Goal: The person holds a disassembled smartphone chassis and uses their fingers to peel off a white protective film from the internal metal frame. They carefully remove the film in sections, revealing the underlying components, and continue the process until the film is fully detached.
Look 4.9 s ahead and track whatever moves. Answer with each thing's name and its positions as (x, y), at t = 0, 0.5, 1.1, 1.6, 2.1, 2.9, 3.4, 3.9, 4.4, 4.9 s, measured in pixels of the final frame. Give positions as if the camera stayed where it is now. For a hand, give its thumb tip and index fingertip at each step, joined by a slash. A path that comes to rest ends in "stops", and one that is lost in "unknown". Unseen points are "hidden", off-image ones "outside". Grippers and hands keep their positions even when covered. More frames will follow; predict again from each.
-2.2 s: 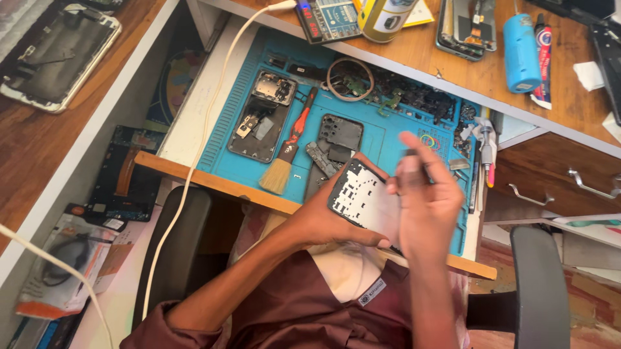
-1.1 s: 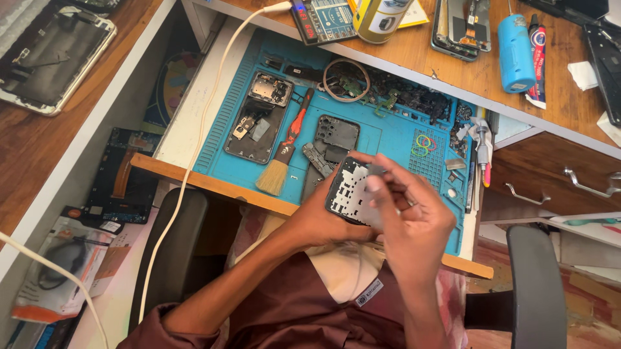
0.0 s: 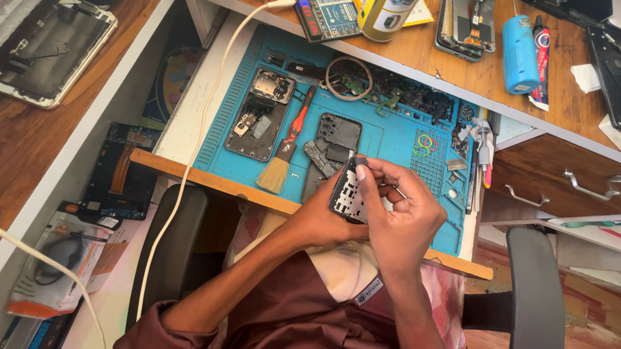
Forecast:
black phone chassis with silver plate: (359, 198) (357, 200) (356, 198) (355, 199) (372, 204) (351, 221) (343, 223) (337, 207) (336, 186) (334, 197)
small dark scraper piece: (361, 163) (357, 167) (351, 166) (346, 171) (374, 171) (413, 171) (348, 180) (325, 167) stops
left hand: (376, 233)/(376, 175) (374, 238)/(375, 170) (373, 236)/(375, 183) (370, 235)/(374, 188) (382, 239)/(382, 179) (304, 147)/(385, 186) (306, 136)/(367, 166) (305, 148)/(352, 151) (303, 152)/(345, 151) (312, 153)/(349, 152)
right hand: (363, 172)/(368, 158) (361, 173)/(365, 163) (355, 173)/(359, 157) (348, 181)/(349, 165) (437, 167)/(435, 149) (415, 173)/(404, 162) (350, 193)/(358, 172) (328, 177)/(336, 164) (315, 183)/(322, 169) (330, 178)/(339, 163)

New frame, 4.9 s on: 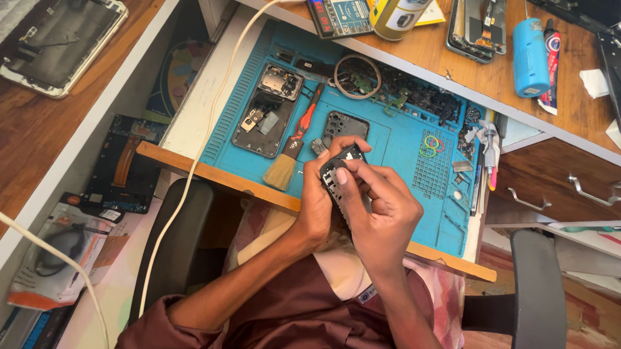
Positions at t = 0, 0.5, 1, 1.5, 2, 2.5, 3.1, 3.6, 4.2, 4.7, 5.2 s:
black phone chassis with silver plate: (343, 194) (351, 174) (349, 176) (342, 178) (341, 181) (350, 179) (342, 190) (349, 176) (342, 195) (347, 173) (341, 194)
left hand: (322, 149)/(360, 150) (333, 153)/(365, 154) (343, 158)/(366, 175) (330, 155)/(362, 156) (327, 156)/(361, 155) (323, 151)/(363, 159) (327, 154)/(367, 158) (326, 153)/(366, 161) (331, 154)/(368, 158) (340, 168)/(363, 165) (328, 154)/(368, 163)
right hand: (341, 175)/(350, 159) (333, 180)/(338, 165) (339, 176)/(350, 160) (337, 178)/(347, 160) (337, 179)/(349, 162) (328, 185)/(334, 169) (345, 180)/(355, 164) (336, 184)/(342, 171) (349, 180)/(358, 164) (335, 186)/(338, 171) (346, 181)/(355, 165)

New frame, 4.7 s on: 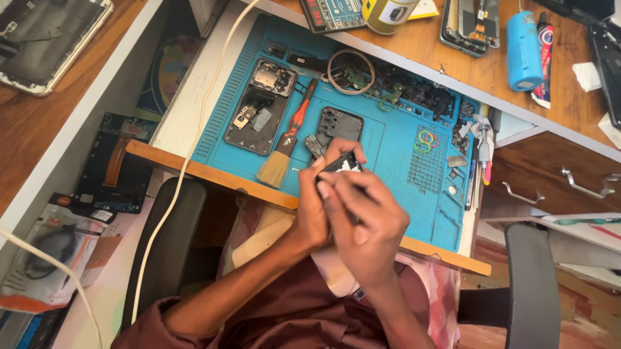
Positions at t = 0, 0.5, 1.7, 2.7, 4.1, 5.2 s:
black phone chassis with silver plate: (342, 173) (337, 193) (339, 199) (347, 222) (345, 208) (345, 212)
small dark scraper piece: (339, 170) (338, 171) (340, 168) hidden (350, 147) (350, 156)
left hand: (335, 168)/(358, 165) (323, 154)/(363, 162) (321, 153)/(363, 160) (316, 143)/(368, 160) (325, 150)/(369, 147) (328, 148)/(357, 164)
right hand: (330, 186)/(333, 170) (341, 180)/(350, 164) (342, 178)/(350, 163) (530, 188)/(521, 186) (355, 161)/(361, 140) (353, 164)/(359, 150)

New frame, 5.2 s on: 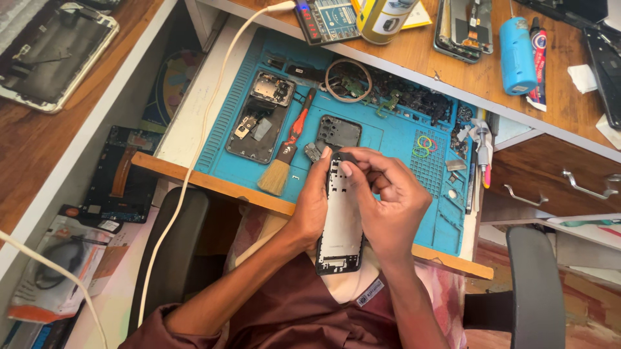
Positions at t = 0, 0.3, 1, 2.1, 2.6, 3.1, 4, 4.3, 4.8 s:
black phone chassis with silver plate: (343, 213) (341, 213) (343, 217) (337, 217) (333, 212) (331, 209) (329, 204) (331, 207) (335, 212)
small dark scraper piece: (343, 158) (342, 156) (341, 161) (338, 165) (330, 184) hidden hidden hidden (334, 153)
left hand: (324, 151)/(353, 165) (324, 154)/(351, 164) (327, 159)/(350, 156) (334, 148)/(363, 168) (321, 141)/(362, 164) (322, 134)/(354, 158) (311, 133)/(345, 152) (313, 135)/(354, 153) (320, 139)/(356, 160)
right hand: (347, 166)/(353, 152) (346, 164)/(352, 151) (343, 166)/(345, 152) (342, 171)/(345, 157) (334, 190)/(336, 177) (324, 204)/(327, 192) (319, 224)/(319, 212) (324, 239)/(321, 224) (338, 161)/(343, 146)

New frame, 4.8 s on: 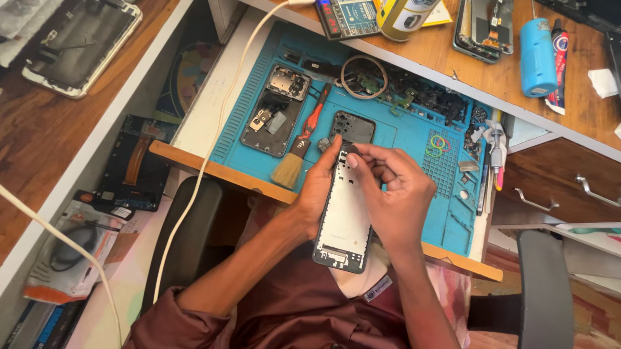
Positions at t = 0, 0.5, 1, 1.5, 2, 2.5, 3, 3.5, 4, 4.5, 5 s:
black phone chassis with silver plate: (347, 209) (345, 209) (341, 210) (341, 209) (336, 201) (342, 207) (342, 209) (344, 212) (340, 209) (336, 203) (337, 202)
small dark scraper piece: (350, 150) (345, 151) hidden hidden hidden (347, 169) (342, 154) (352, 155) (341, 164) hidden hidden
left hand: (335, 137)/(370, 158) (334, 138)/(369, 161) (336, 134)/(373, 159) (334, 134)/(368, 159) (317, 124)/(355, 152) (324, 132)/(383, 144) (332, 136)/(365, 155) (341, 143)/(374, 169) (336, 131)/(369, 159) (320, 126)/(354, 149) (320, 124)/(357, 154)
right hand: (354, 158)/(359, 144) (348, 160)/(353, 146) (340, 185)/(342, 177) (334, 202)/(335, 191) (323, 219)/(324, 209) (352, 180)/(361, 158) (346, 161)/(348, 145) (354, 163)/(359, 147) (347, 168)/(351, 152) (332, 224)/(328, 212) (325, 258)/(317, 245)

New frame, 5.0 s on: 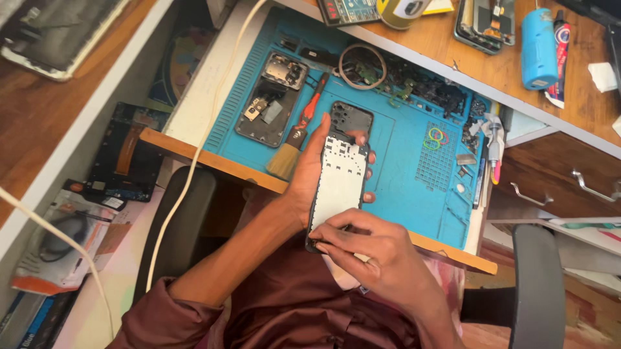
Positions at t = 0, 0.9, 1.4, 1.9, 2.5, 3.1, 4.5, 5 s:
small dark scraper piece: hidden (346, 163) (344, 142) (344, 140) (342, 145) hidden (343, 143) (345, 142)
left hand: (322, 113)/(360, 145) (328, 122)/(381, 147) (332, 127)/(368, 146) (334, 126)/(369, 148) (333, 122)/(362, 147) (324, 113)/(365, 140) (333, 128)/(370, 145) (334, 128)/(371, 150)
right hand: (325, 252)/(316, 238) (349, 174)/(354, 154) (346, 151)/(350, 133) (348, 149)/(352, 132) (345, 153)/(350, 137) (316, 222)/(313, 209) (346, 151)/(352, 134) (348, 150)/(354, 134)

